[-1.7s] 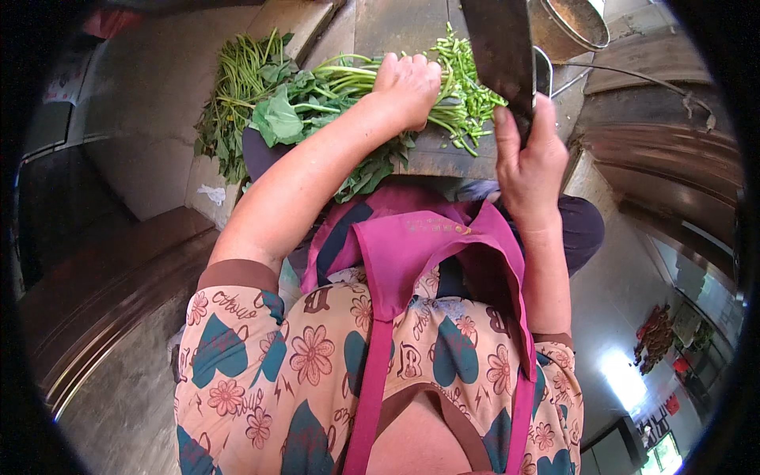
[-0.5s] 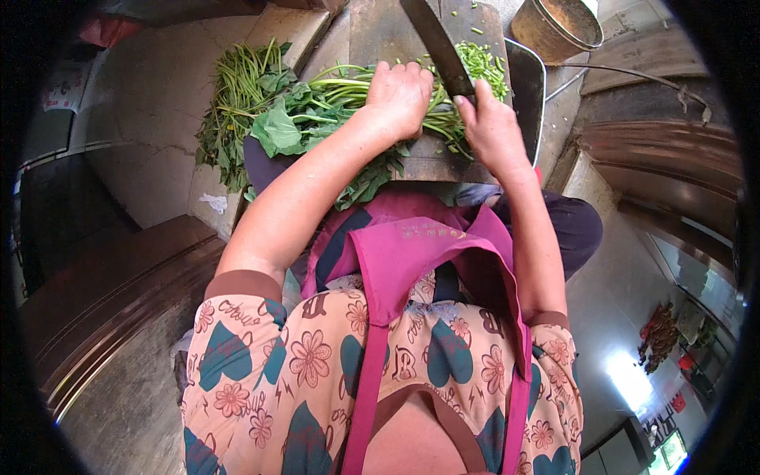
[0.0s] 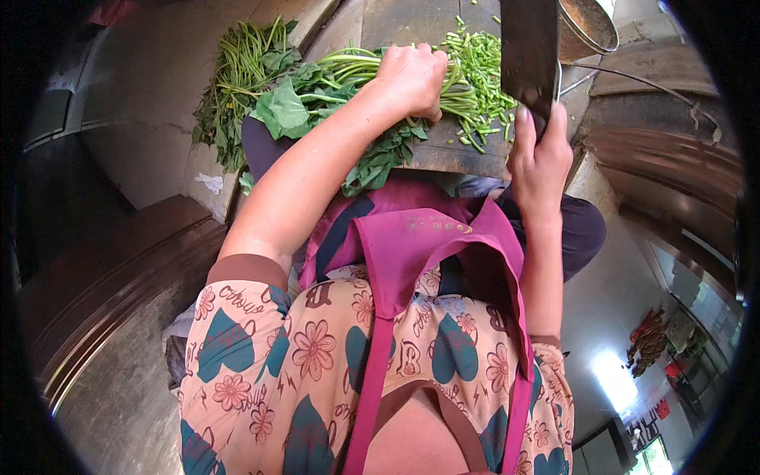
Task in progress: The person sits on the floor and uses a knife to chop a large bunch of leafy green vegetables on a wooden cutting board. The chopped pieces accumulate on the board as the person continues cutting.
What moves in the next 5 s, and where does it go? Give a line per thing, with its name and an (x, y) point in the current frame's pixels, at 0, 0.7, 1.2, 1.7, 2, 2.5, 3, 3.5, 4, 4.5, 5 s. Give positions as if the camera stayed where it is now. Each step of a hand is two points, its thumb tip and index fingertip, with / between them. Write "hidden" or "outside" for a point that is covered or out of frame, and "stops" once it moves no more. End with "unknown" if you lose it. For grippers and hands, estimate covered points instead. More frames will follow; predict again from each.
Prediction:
large dark cleaver knife: (530, 53) (551, 66) (483, 47) (529, 53) (544, 61) (470, 49) (511, 50) (489, 52) (498, 43) (546, 33) (504, 28)
left hand: (431, 111)/(428, 68) (437, 110)/(424, 69) (443, 105)/(426, 65) (445, 108)/(425, 65) (446, 104)/(426, 64) stops
right hand: (513, 106)/(528, 99) (508, 133)/(528, 120) (486, 114)/(503, 106) (508, 111)/(529, 98) (510, 121)/(527, 108) (471, 111)/(486, 103) (508, 98)/(524, 89) (487, 112)/(505, 106) (503, 90)/(518, 88) (542, 57)/(554, 54) (540, 79)/(547, 65)

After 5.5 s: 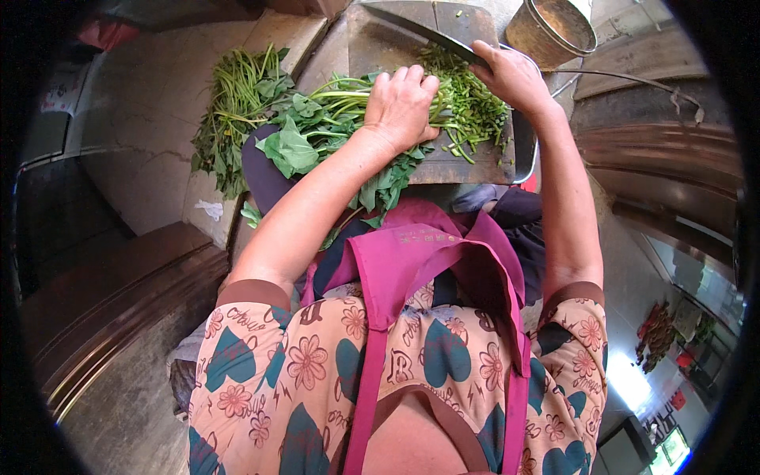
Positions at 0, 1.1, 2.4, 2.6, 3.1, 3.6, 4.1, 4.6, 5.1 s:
large dark cleaver knife: (433, 36) (472, 50) (457, 47) (509, 68) (483, 69) (515, 89) (515, 200) (468, 178) (557, 112)
left hand: (432, 126)/(429, 85) (430, 121)/(430, 80) (430, 117)/(431, 75) (432, 121)/(434, 77) (427, 115)/(432, 70) (430, 121)/(437, 78) (430, 109)/(434, 62) (435, 147)/(443, 70) (430, 128)/(426, 68)
right hand: (473, 66)/(475, 49) (480, 89)/(495, 82) (468, 81)/(483, 78) (511, 122)/(524, 118) (491, 122)/(504, 118) (514, 150)/(526, 142) (512, 262)/(513, 252) (477, 241)/(478, 226) (529, 179)/(544, 159)

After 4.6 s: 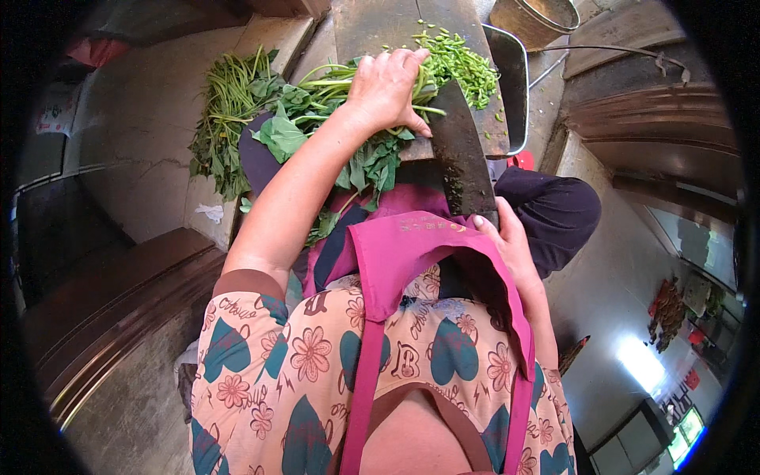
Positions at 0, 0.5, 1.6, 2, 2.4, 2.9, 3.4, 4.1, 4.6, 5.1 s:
large dark cleaver knife: (461, 154) (539, 73) (497, 35) (446, 48) (470, 46) (435, 49) (455, 40) (414, 36) (487, 40) (442, 35)
left hand: (425, 128)/(425, 51) (419, 110)/(409, 52) (404, 111)/(394, 73) (401, 110)/(398, 76) (402, 107)/(399, 73) (402, 111)/(396, 79) (403, 111)/(397, 75) (402, 107)/(394, 75) (412, 102)/(390, 69) (411, 100)/(390, 69)
right hand: (477, 217)/(477, 203) (520, 143)/(533, 122) (489, 82)/(507, 67) (458, 100)/(471, 85) (464, 102)/(482, 82) (450, 114)/(463, 99) (459, 90)/(476, 80) (432, 72)/(448, 68) (473, 92)/(489, 84) (447, 91)/(465, 81)

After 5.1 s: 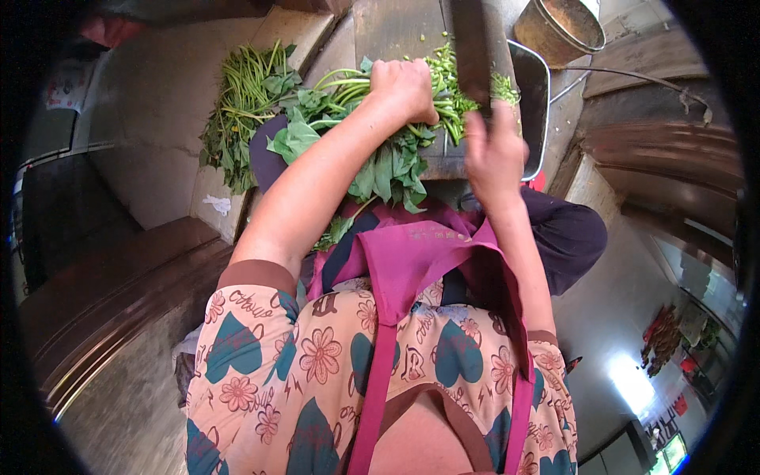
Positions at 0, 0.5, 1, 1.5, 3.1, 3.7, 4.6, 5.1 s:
large dark cleaver knife: (470, 53) (450, 54) (497, 67) (514, 133) (491, 65) (445, 66) (443, 55) (476, 59)
left hand: (430, 114)/(412, 79) (428, 115)/(413, 81) (431, 114)/(413, 82) (432, 112)/(411, 77) (428, 122)/(416, 79) (421, 126)/(402, 67) (410, 121)/(415, 89) (409, 125)/(412, 90)
right hand: (470, 113)/(489, 104) (460, 108)/(477, 98) (487, 122)/(505, 114) (519, 207)/(523, 193) (486, 124)/(501, 117) (459, 124)/(475, 120) (460, 106)/(476, 101) (473, 107)/(490, 99)

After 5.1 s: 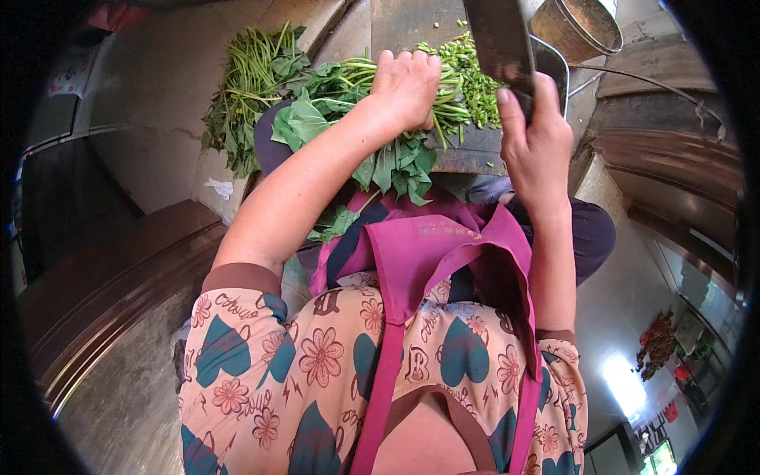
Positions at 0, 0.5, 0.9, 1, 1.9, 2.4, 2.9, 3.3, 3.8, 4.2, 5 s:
large dark cleaver knife: (501, 45) (482, 38) (440, 36) (449, 34) (538, 49) (459, 47) (528, 45) (489, 53) (513, 54) (476, 56) (466, 56)
bunch of leafy green vegetables: (356, 104) (363, 99) (361, 100) (360, 100) (366, 95) (366, 97) (379, 112) (385, 109) (376, 110) (374, 112) (363, 116)
left hand: (421, 110)/(426, 73) (426, 111)/(425, 71) (424, 114)/(423, 73) (427, 113)/(427, 72) (439, 113)/(424, 76) (442, 113)/(426, 74) (443, 105)/(416, 74) (448, 99)/(417, 72) (448, 104)/(422, 70) (448, 102)/(424, 63) (419, 112)/(419, 72)
right hand: (496, 94)/(513, 88) (478, 100)/(496, 93) (460, 94)/(477, 90) (470, 88)/(488, 84) (498, 115)/(519, 99) (476, 110)/(492, 100) (518, 108)/(536, 95) (485, 120)/(503, 106) (494, 114)/(512, 106) (479, 124)/(497, 121) (475, 123)/(491, 115)

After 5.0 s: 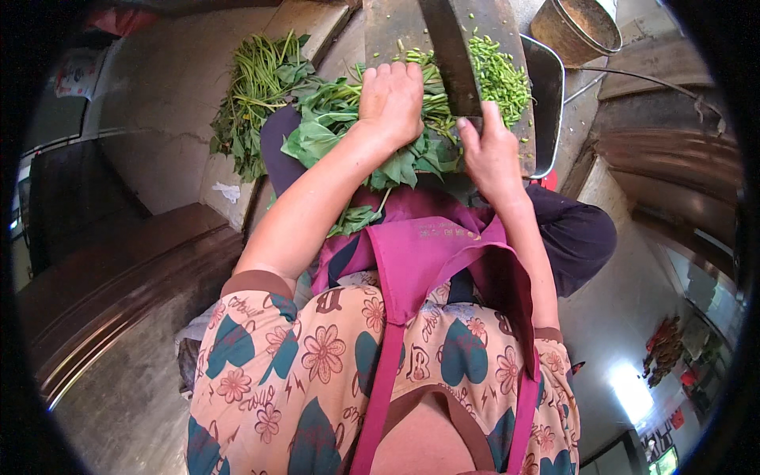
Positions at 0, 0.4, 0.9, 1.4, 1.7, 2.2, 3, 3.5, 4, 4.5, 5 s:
large dark cleaver knife: (451, 59) (438, 53) (448, 51) (483, 52) (499, 45) (478, 48) (486, 45) (510, 48) (460, 47) (445, 54) (544, 39)
bunch of leafy green vegetables: (360, 121) (359, 117) (359, 120) (375, 112) (379, 108) (377, 107) (377, 110) (377, 107) (375, 108) (373, 113) (364, 109)
left hand: (412, 116)/(410, 77) (415, 114)/(415, 79) (416, 114)/(414, 79) (434, 90)/(421, 64) (434, 90)/(419, 63) (434, 92)/(421, 63) (432, 88)/(420, 62) (434, 89)/(422, 61) (433, 109)/(432, 75) (435, 109)/(426, 70) (415, 113)/(412, 78)
right hand: (463, 123)/(478, 114) (465, 112)/(480, 101) (466, 103)/(481, 98) (500, 110)/(516, 103) (487, 101)/(504, 90) (481, 103)/(498, 94) (485, 94)/(505, 85) (488, 89)/(511, 81) (474, 105)/(491, 97) (461, 108)/(480, 105) (519, 74)/(542, 63)

